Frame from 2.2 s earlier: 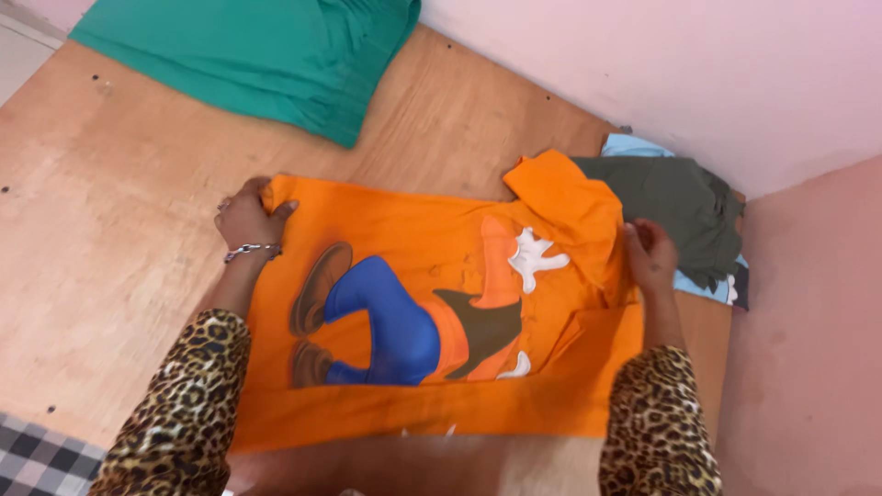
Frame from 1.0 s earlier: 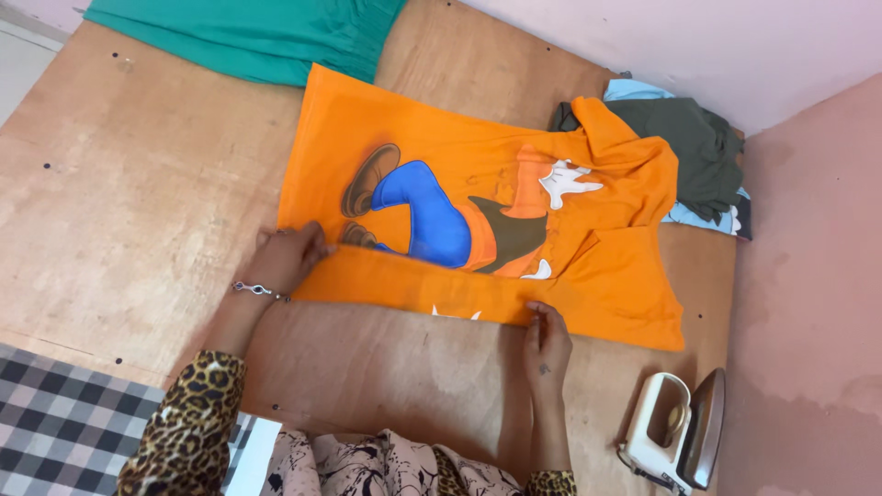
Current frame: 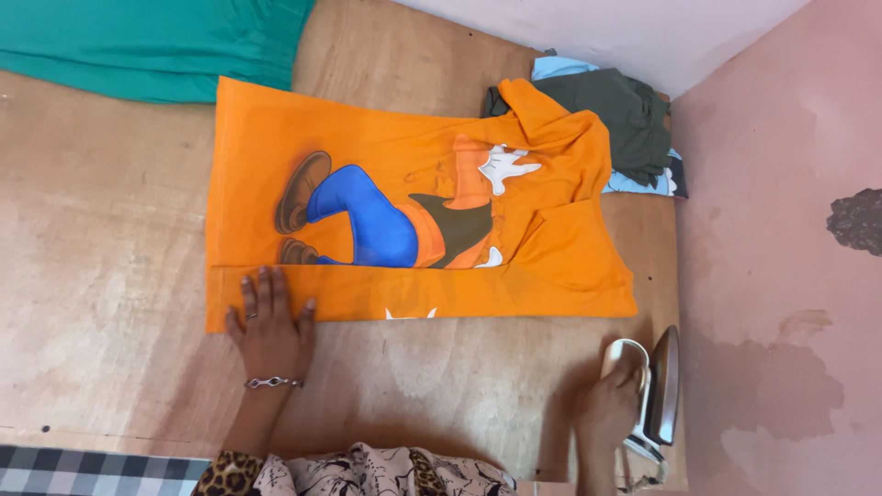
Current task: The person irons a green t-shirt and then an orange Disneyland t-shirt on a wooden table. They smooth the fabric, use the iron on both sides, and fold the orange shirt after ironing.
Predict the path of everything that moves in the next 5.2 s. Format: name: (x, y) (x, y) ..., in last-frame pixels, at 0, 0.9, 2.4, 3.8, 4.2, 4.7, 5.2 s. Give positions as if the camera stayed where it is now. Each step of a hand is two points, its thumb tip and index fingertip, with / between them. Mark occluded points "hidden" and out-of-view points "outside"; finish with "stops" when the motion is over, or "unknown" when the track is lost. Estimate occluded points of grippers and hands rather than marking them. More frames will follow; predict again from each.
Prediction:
white clothes iron: (645, 390) (361, 303) (603, 331) (279, 308) (404, 306) (547, 317) (666, 342)
left hand: (310, 302)/(276, 267) (227, 306)/(213, 272) (433, 302)/(419, 260) (226, 303)/(207, 272) stops
right hand: (594, 382)/(622, 368) (349, 309)/(353, 280) (613, 317)/(623, 320) (275, 303)/(276, 281) (407, 302)/(409, 276) (554, 311)/(563, 297) (690, 329)/(687, 332)

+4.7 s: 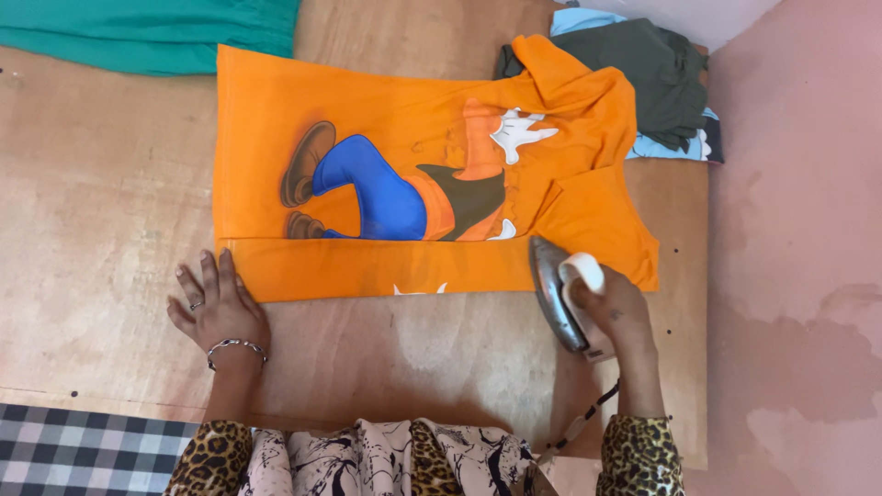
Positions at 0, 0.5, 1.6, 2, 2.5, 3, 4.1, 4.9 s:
orange Disneyland t-shirt: (430, 186) (430, 186) (433, 181) (399, 246) (394, 249) (387, 251) (394, 243) (402, 269)
white clothes iron: (568, 295) (694, 319) (687, 348) stops
left hand: (240, 284)/(225, 250) (244, 281)/(224, 251) (229, 266)/(203, 260) (166, 305)/(124, 290) (533, 293)/(513, 274) (424, 181)/(421, 180) (223, 107)/(217, 97) (193, 192)/(188, 169)
right hand: (576, 289)/(585, 274) (722, 306)/(718, 309) (604, 284)/(609, 277) (568, 384)/(571, 371) (544, 310)/(555, 294) (560, 292)/(568, 286) (626, 133)/(635, 122) (573, 295)/(578, 292)

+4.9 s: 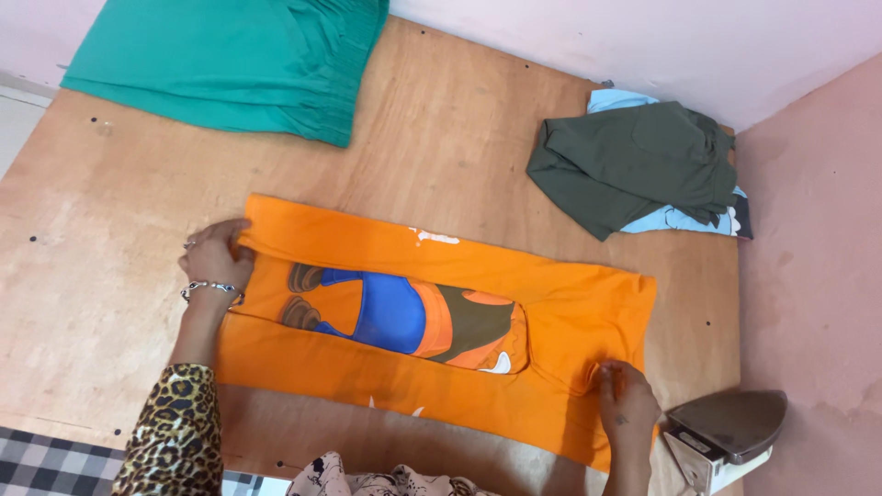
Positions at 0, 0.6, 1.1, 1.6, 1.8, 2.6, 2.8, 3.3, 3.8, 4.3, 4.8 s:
orange Disneyland t-shirt: (434, 328) (437, 331) (442, 326) (438, 327) (439, 327) (406, 332) (414, 331) (409, 334) (415, 334) (423, 332) (423, 323)
left hand: (248, 248)/(246, 227) (257, 212)/(245, 209) (239, 198)/(256, 212) (258, 190)/(263, 191) (260, 192)/(260, 193) (416, 269)/(406, 254) (553, 435)/(565, 391) (570, 386)/(571, 375) (565, 373)/(567, 363) (413, 279)/(410, 278) (404, 220)/(400, 225)
right hand: (605, 367)/(609, 364) (440, 326)/(446, 307) (362, 266)/(358, 251) (482, 290)/(481, 264) (511, 305)/(504, 280) (617, 382)/(623, 371) (640, 343)/(640, 335) (643, 292)/(627, 296) (651, 291)/(635, 280) (631, 298)/(638, 274) (626, 298)/(639, 275)

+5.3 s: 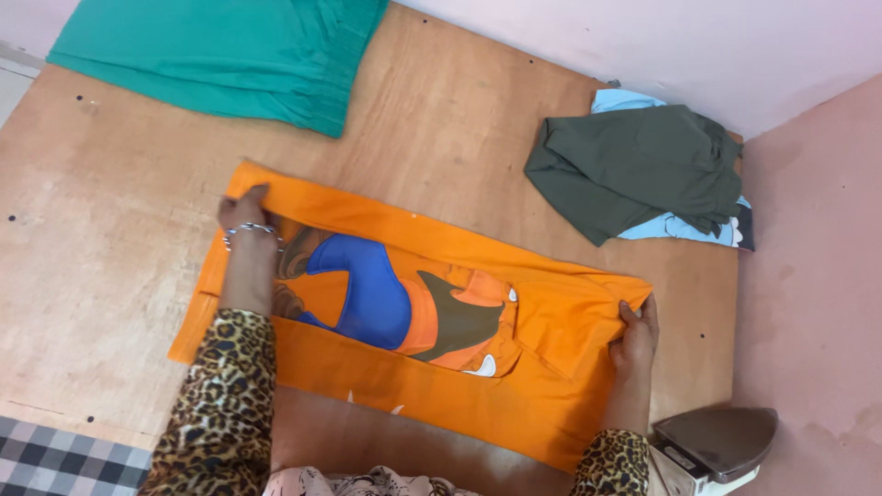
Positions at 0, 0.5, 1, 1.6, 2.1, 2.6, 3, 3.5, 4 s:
orange Disneyland t-shirt: (413, 314) (416, 320) (409, 315) (411, 312) (411, 316) (411, 316) (404, 324) (417, 322) (432, 329)
white clothes iron: (711, 448) (711, 448) (711, 448) (711, 448) (711, 448) (711, 448) (710, 462) (736, 455) (751, 459)
left hand: (266, 186)/(251, 186) (245, 191)/(235, 163) (247, 193)/(257, 164) (230, 191)/(236, 164) (292, 211)/(269, 172) (571, 398)/(570, 364) (598, 397)/(588, 394) (627, 331)/(618, 312) (641, 352)/(625, 323)
right hand: (622, 303)/(638, 280) (619, 314)/(646, 303) (539, 357)/(548, 346) (576, 377)/(580, 363) (568, 351)/(604, 331) outside (733, 491)/(721, 495) (754, 464)/(755, 454) (752, 459)/(757, 438)

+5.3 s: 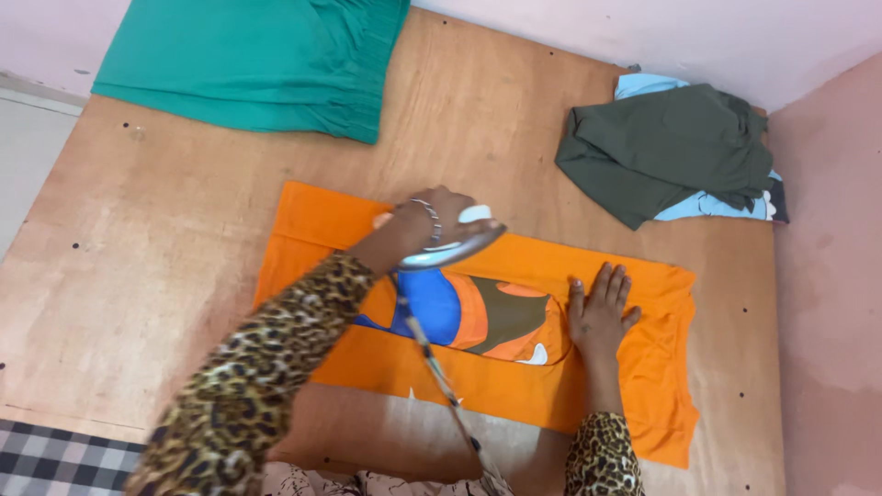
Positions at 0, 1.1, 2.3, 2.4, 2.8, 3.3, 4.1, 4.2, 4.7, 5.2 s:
white clothes iron: (448, 238) (475, 235) (442, 243) (386, 247) (308, 234) (526, 257) (736, 441) (803, 475) (817, 436) (796, 415)
left hand: (493, 228)/(474, 218) (507, 237)/(488, 219) (480, 230)/(459, 219) (418, 217)/(398, 210) (337, 198)/(314, 201) (551, 241)/(529, 225) (746, 437)/(703, 415) (801, 437)/(759, 437) (760, 367)/(743, 383) (469, 303)/(461, 292)
right hand: (577, 285)/(609, 265) (646, 340)/(658, 327) (663, 350)/(664, 331) (663, 350)/(663, 332) (632, 359)/(651, 347) (566, 387)/(566, 371) outside/(688, 490) outside outside (569, 475)/(583, 445)

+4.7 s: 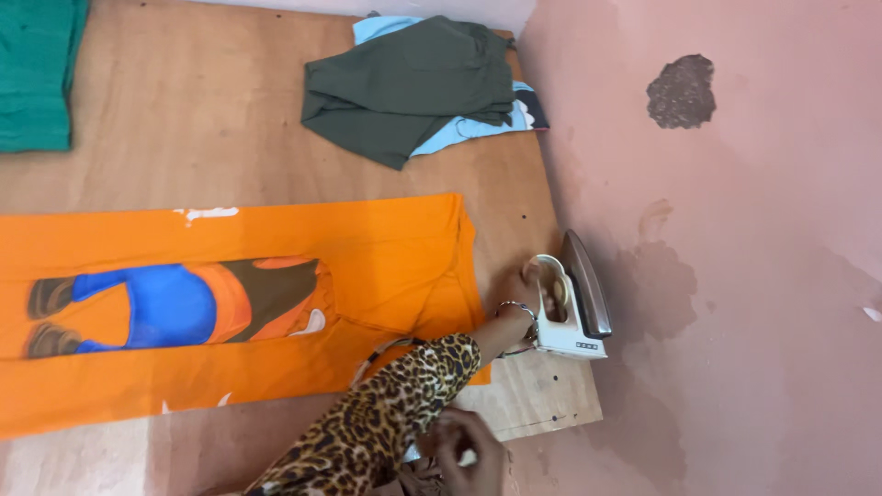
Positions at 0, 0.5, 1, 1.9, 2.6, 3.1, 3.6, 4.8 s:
orange Disneyland t-shirt: (227, 306) (227, 306) (227, 306) (258, 294) (371, 289) stops
white clothes iron: (568, 300) (549, 289) stops
left hand: (536, 259)/(532, 278) (250, 291)/(238, 282) outside (83, 175)/(69, 156) (408, 236)/(396, 207) (286, 226)/(277, 203) (276, 206)/(267, 198) (290, 372)/(286, 356)
right hand: (444, 434)/(442, 416) (361, 421)/(373, 387) (333, 416)/(348, 379) (81, 388)/(92, 358) (528, 402)/(535, 387) (463, 271)/(465, 251) (451, 199)/(456, 191) (525, 330)/(524, 312)

